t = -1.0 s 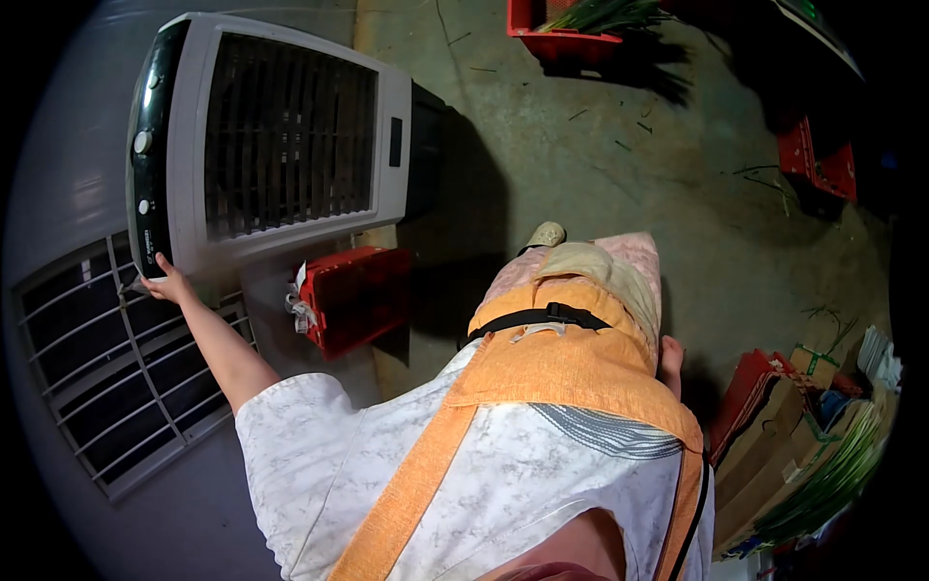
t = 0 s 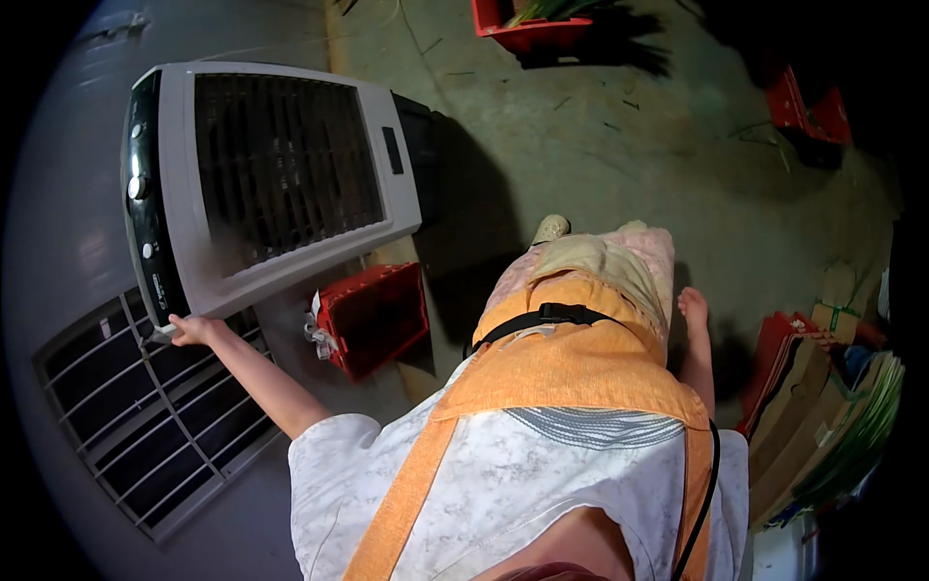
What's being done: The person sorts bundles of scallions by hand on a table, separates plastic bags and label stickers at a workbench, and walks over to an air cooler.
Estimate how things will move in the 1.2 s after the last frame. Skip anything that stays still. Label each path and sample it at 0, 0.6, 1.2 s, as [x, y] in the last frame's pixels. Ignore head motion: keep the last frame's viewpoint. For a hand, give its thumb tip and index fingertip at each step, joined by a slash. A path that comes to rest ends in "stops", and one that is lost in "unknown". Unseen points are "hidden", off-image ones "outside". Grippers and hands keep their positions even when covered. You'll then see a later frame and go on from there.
left hand: [171, 313]/[173, 334] [172, 315]/[176, 337] [346, 228]/[316, 232]
right hand: [683, 291]/[682, 289] [672, 314]/[669, 315] [705, 303]/[705, 299]

